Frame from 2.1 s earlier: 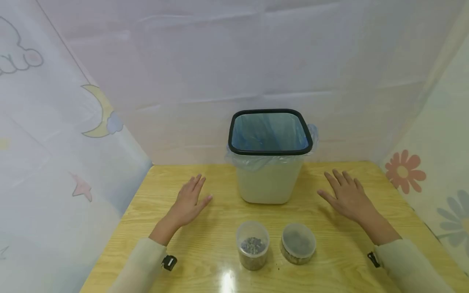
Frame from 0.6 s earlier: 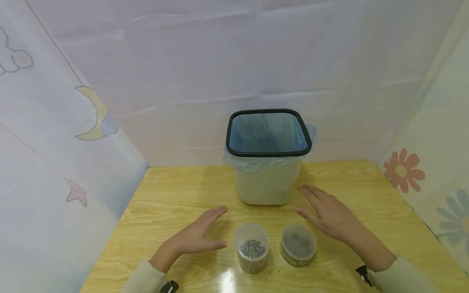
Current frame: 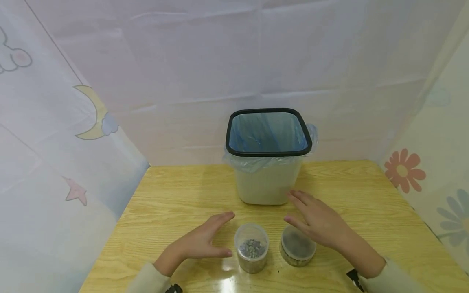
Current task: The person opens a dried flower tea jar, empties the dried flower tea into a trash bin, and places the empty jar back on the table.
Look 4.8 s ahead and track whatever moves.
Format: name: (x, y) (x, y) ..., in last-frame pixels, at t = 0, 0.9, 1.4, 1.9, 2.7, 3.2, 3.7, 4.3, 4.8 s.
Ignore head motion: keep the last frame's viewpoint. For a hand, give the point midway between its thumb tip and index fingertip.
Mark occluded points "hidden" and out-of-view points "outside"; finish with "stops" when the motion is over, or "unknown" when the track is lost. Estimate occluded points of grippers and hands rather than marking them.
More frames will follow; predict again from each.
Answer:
clear plastic jar of dried flower tea: (251, 254) (251, 254) (251, 254) (251, 254) (250, 255) (250, 254) (250, 254) (250, 236) (249, 227)
translucent screw lid of the taller jar: (251, 240) (251, 240) (251, 240) (251, 240) (251, 240) (251, 241) (251, 243) (254, 228) (258, 221)
left hand: (238, 234) (247, 243) (252, 247) (255, 248) (261, 248) (260, 247) (261, 247) (260, 232) (262, 224)
right hand: (291, 206) (272, 216) (261, 225) (253, 233) (243, 242) unknown

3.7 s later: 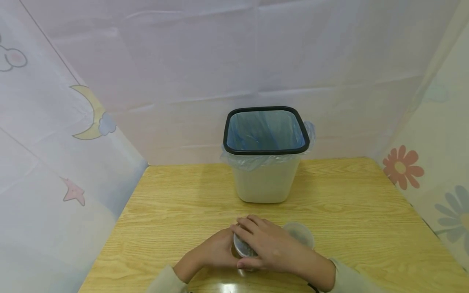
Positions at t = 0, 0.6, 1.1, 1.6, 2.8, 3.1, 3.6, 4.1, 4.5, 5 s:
clear plastic jar of dried flower tea: (248, 252) (248, 234) (247, 226) (246, 225) (247, 230) (247, 222) (247, 215) (247, 216) stops
translucent screw lid of the taller jar: (249, 241) (252, 226) (256, 219) (257, 219) (259, 216) (259, 216) (258, 207) (259, 208) (260, 211) (260, 213)
left hand: (259, 245) (258, 231) (260, 222) (261, 222) (262, 229) (261, 220) (259, 214) (260, 214) (260, 216) (262, 218)
right hand: (238, 246) (241, 229) (248, 221) (249, 219) unknown

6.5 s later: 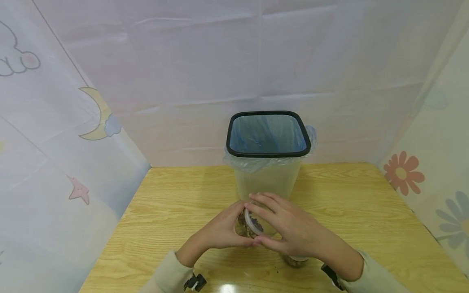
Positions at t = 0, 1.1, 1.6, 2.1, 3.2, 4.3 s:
clear plastic jar of dried flower tea: (249, 225) (251, 214) (252, 214) (252, 216) (251, 222) (249, 227)
translucent screw lid of the taller jar: (260, 219) (261, 204) (263, 204) (264, 208) (263, 214) (261, 221)
left hand: (263, 226) (262, 212) (263, 212) (264, 214) (264, 219) (263, 229)
right hand: (255, 223) (260, 205) (259, 205) (258, 207) (255, 214) (254, 223)

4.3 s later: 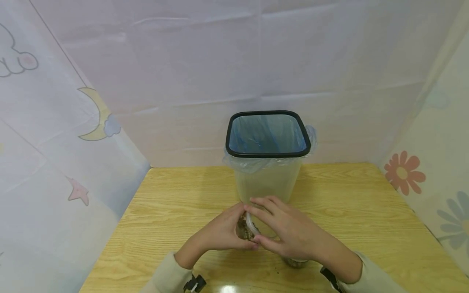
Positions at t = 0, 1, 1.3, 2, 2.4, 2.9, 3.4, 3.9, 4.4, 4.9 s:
clear plastic jar of dried flower tea: (249, 228) (250, 218) (250, 220) (250, 221) (250, 223) (250, 227) (250, 228) (251, 225) stops
translucent screw lid of the taller jar: (261, 221) (261, 211) (262, 212) (262, 215) (262, 217) (261, 220) (261, 222) (262, 219) (262, 214) (262, 215)
left hand: (263, 229) (261, 218) (261, 219) (262, 220) (262, 222) (263, 226) (263, 229) (263, 223) stops
right hand: (254, 223) (259, 211) (259, 211) (257, 215) (256, 217) (256, 221) (255, 225) (255, 221) (257, 215) (257, 216)

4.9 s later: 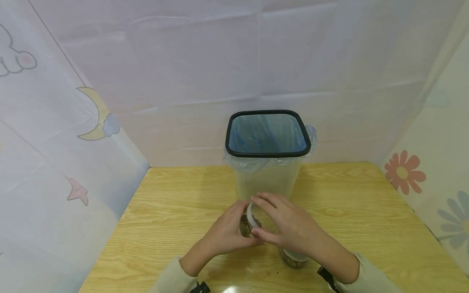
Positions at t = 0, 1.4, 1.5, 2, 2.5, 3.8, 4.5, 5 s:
clear plastic jar of dried flower tea: (252, 223) (254, 232) (254, 232) (253, 230) stops
translucent screw lid of the taller jar: (262, 215) (260, 225) (260, 225) (261, 221) stops
right hand: (256, 216) (253, 229) (252, 229) (252, 219) (253, 220) (253, 224) (255, 219) (254, 220)

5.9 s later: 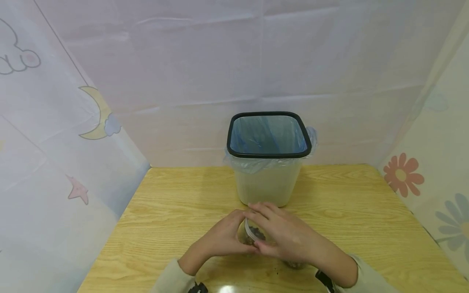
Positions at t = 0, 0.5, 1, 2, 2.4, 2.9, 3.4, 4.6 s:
right hand: (252, 230) (252, 231) (255, 219) (255, 227) (253, 232) (253, 234) (255, 224) (256, 223)

